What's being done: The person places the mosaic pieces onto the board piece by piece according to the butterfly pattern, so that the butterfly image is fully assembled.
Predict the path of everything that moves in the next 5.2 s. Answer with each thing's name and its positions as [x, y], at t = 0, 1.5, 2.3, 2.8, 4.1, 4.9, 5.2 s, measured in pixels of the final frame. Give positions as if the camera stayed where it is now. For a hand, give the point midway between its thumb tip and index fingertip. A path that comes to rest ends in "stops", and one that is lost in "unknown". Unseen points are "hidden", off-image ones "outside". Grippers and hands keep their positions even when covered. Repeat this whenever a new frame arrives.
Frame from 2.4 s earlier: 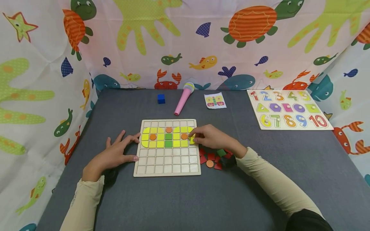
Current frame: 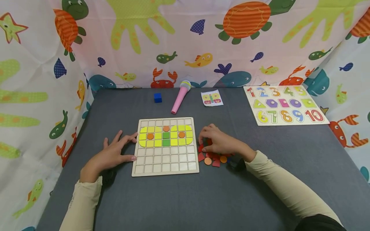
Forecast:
red quarter-circle tile: [201, 148] [142, 148] [141, 153] stops
red square tile: hidden [211, 142] [211, 142] [211, 142] [210, 141] [171, 144] [157, 147]
right hand: [203, 148] [146, 147] [143, 151] [161, 145] [211, 142] [174, 142] [161, 145]

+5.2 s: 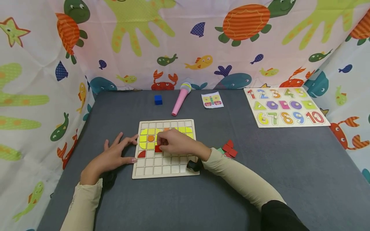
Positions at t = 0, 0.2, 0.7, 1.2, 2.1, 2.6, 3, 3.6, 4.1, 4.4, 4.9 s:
red square tile: [158, 149] [152, 150] [149, 154] stops
red square tile: [211, 155] [211, 155] [211, 155] [211, 155] [210, 155] [210, 156] [207, 151] [186, 150] [166, 150] [159, 150] [158, 152]
right hand: [162, 147] [156, 148] [152, 151] [157, 150] [198, 150] [210, 155] [208, 151] [188, 149] [168, 149] [162, 149] [160, 150]

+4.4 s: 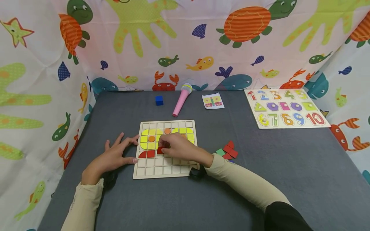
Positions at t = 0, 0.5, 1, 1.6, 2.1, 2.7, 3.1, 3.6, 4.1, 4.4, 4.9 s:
green square tile: [220, 153] [220, 153] [220, 153] [220, 153] [220, 153] [220, 153] [220, 154] [215, 149] [190, 150] [173, 151] [167, 153]
right hand: [162, 149] [161, 151] [162, 152] [188, 148] [212, 149] [222, 153] [220, 155] [215, 149] [192, 148] [177, 148] [168, 151]

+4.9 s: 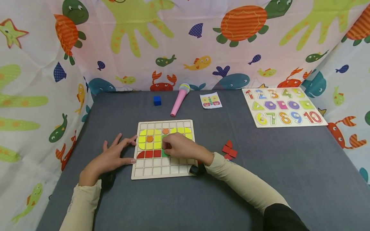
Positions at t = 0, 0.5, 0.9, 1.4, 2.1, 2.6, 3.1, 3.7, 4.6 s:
red square tile: [226, 149] [226, 149] hidden hidden [226, 149] [218, 145] [195, 145] [175, 151] [173, 152]
right hand: [166, 151] [169, 151] [186, 146] [211, 143] [226, 149] [219, 145] [196, 144] [176, 149] [180, 152]

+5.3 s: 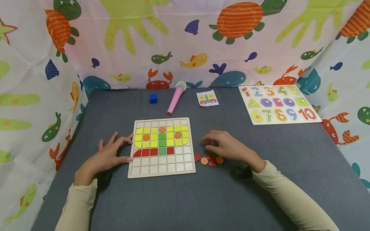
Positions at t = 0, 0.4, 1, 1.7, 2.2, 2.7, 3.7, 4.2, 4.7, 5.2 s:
red square tile: hidden hidden [231, 150] [209, 146] [186, 145] [178, 148] stops
right hand: [205, 145] [220, 146] [230, 152] [210, 146] [187, 145] [179, 147] [180, 150] [196, 145] [222, 144] [229, 146]

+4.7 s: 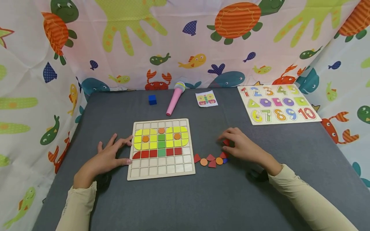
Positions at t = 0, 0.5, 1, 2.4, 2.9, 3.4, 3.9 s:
red quarter-circle tile: [227, 142] [230, 145] [232, 143] [186, 149] stops
right hand: [221, 145] [228, 146] [232, 142] [187, 148] [186, 149] [197, 155] [199, 153]

